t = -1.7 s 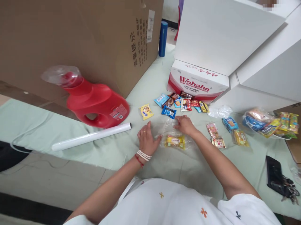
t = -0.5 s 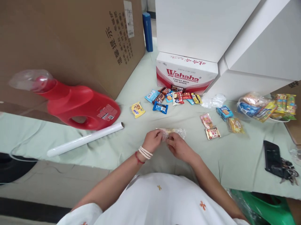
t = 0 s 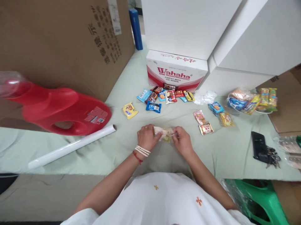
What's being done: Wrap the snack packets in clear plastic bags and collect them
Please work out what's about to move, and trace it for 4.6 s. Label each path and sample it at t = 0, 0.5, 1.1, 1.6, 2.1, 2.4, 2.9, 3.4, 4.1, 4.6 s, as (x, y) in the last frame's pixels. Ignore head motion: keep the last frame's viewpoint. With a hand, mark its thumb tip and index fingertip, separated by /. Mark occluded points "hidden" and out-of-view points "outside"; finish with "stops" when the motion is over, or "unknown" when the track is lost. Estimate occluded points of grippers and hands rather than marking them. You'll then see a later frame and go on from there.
yellow snack packet: (165, 134) (180, 134) (219, 121) (218, 122) stops
clear plastic wrap: (165, 134) (181, 134) (219, 121) (218, 121) stops
clear plastic wrap: (200, 99) (200, 99) (200, 99) (200, 99) (199, 101) (182, 133) (177, 137) (179, 141) (174, 141) (181, 129)
left hand: (161, 133)/(155, 129) (182, 156)/(190, 146) (171, 146)/(173, 143) (136, 151)/(137, 149) (134, 153)/(135, 151) (166, 142)/(165, 140) (165, 137)/(162, 138) (179, 147)/(178, 141) (172, 147)/(170, 140) (174, 133)/(172, 133)
right hand: (173, 136)/(170, 134) (186, 144)/(184, 138) (223, 124)/(224, 124) (210, 111)/(210, 112) (202, 104)/(201, 106) (187, 136)/(186, 136) (190, 142)/(191, 143) (186, 142)/(184, 140) (191, 141)/(191, 139) (183, 138)/(184, 133)

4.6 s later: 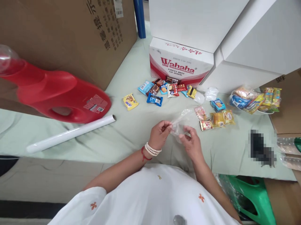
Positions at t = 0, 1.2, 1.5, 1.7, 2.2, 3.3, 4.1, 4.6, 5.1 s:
clear plastic wrap: (181, 123) (167, 120) (170, 122) (175, 121) (170, 122) (172, 132) stops
red and white snack packet: (173, 90) (173, 90) (173, 90) (173, 90) (173, 90) (173, 90) (173, 90) (177, 113) (167, 130)
left hand: (174, 126)/(172, 127) (157, 122)/(155, 127) (155, 118)/(153, 122) (159, 118)/(160, 126) (146, 118)/(145, 121) (155, 137)/(156, 131) (158, 132)/(156, 119) (159, 135)/(155, 118) (155, 131)/(157, 120)
right hand: (183, 132)/(184, 128) (172, 131)/(173, 132) (175, 133)/(177, 132) (178, 132)/(179, 132) (191, 128)/(192, 129) (202, 132)/(201, 131) (179, 96)/(180, 98) (177, 116)/(177, 115) (168, 134)/(165, 125)

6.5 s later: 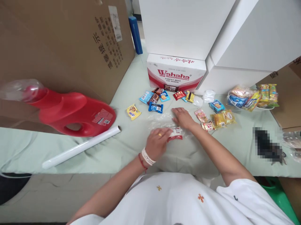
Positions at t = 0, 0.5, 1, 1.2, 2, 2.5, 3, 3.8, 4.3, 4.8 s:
clear plastic wrap: (170, 125) (164, 130) (174, 134) (174, 134) (175, 130) (197, 138) (233, 133) stops
red and white snack packet: (175, 133) (173, 132) (172, 135) (172, 134) (175, 130) (198, 139) (233, 133) stops
clear plastic wrap: (198, 101) (198, 101) (198, 101) (198, 101) (198, 101) (198, 101) (198, 101) (198, 101) (182, 138) (187, 144)
left hand: (165, 138)/(172, 133) (168, 141)/(174, 140) (159, 135)/(156, 133) (167, 133)/(167, 136) (174, 131)/(170, 128) (192, 139)/(192, 139) (155, 143)/(154, 143) (136, 156)/(138, 153) (184, 143)/(181, 142) (168, 142)/(165, 143)
right hand: (175, 119)/(173, 110) (177, 137)/(170, 136) (178, 139)/(169, 139) (178, 140)/(170, 141) (180, 137)/(175, 136) (201, 141)/(196, 138) (236, 128)/(236, 130) (197, 103)/(199, 104) (182, 146)/(181, 145) (196, 142)/(196, 141)

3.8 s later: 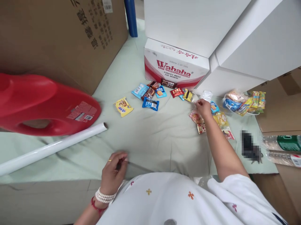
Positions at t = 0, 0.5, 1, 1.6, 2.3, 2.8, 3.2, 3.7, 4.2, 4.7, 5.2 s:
clear plastic wrap: (195, 100) (178, 139) (182, 145) (179, 138) (162, 128) (162, 133) (161, 137) (163, 136) (170, 141) (171, 136) (171, 135)
left hand: (126, 158)/(128, 155) (182, 145)/(178, 144) (164, 144)/(160, 144) (172, 136)/(166, 136) (151, 126)/(146, 128) (149, 125)/(145, 126) (149, 124)/(142, 121) (158, 145)/(161, 139) (159, 141)/(166, 137) (166, 154)/(166, 152) (157, 137)/(154, 140)
right hand: (194, 102)/(196, 104) (178, 149)/(177, 147) (193, 144)/(192, 143) (192, 135)/(192, 137) (176, 138)/(177, 138) (171, 143)/(172, 139) (177, 139)/(177, 142) (174, 143)/(176, 143) (185, 144)/(183, 144) (184, 148)/(185, 146) (185, 143)/(187, 142)

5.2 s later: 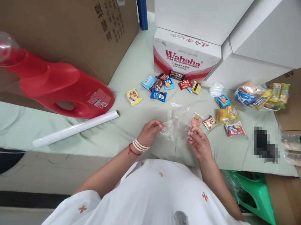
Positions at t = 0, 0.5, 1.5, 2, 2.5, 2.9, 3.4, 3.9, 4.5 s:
clear plastic wrap: (177, 126) (172, 131) (171, 133) (176, 133) stops
dark brown snack packet: (177, 76) (177, 76) (177, 76) (177, 76) (174, 78) (174, 82) (175, 90) (170, 129) (167, 129)
brown chocolate snack packet: (158, 85) (158, 85) (158, 85) (158, 85) (158, 85) (157, 87) (167, 88) (164, 129) (165, 130)
left hand: (163, 125)/(160, 128) (146, 133)/(151, 126) (159, 131)/(158, 117) (158, 130)/(157, 117) (159, 130)/(157, 117) (159, 129)/(157, 117) (159, 130)/(157, 117) (158, 135)/(156, 122) (155, 132)/(156, 121)
right hand: (190, 133)/(193, 132) (200, 139)/(197, 137) (182, 142)/(180, 133) (184, 87)/(181, 84) (175, 78)/(178, 79) (160, 85)/(154, 83) (167, 94)/(167, 89) (168, 132)/(166, 123) (170, 134)/(165, 124)

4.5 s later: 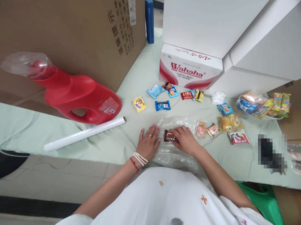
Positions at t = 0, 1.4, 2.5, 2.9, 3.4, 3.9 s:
clear plastic wrap: (177, 142) (172, 130) (172, 131) (168, 131) (174, 136) (179, 134)
left hand: (159, 139)/(161, 127) (157, 126)/(152, 116) (168, 136)/(173, 134) (165, 137)/(171, 139) (158, 136)/(156, 134) (171, 138)/(174, 138)
right hand: (174, 141)/(169, 131) (179, 120)/(181, 112) (175, 125)/(175, 126) (174, 138)/(166, 134) (173, 144)/(161, 139) (176, 145)/(169, 143)

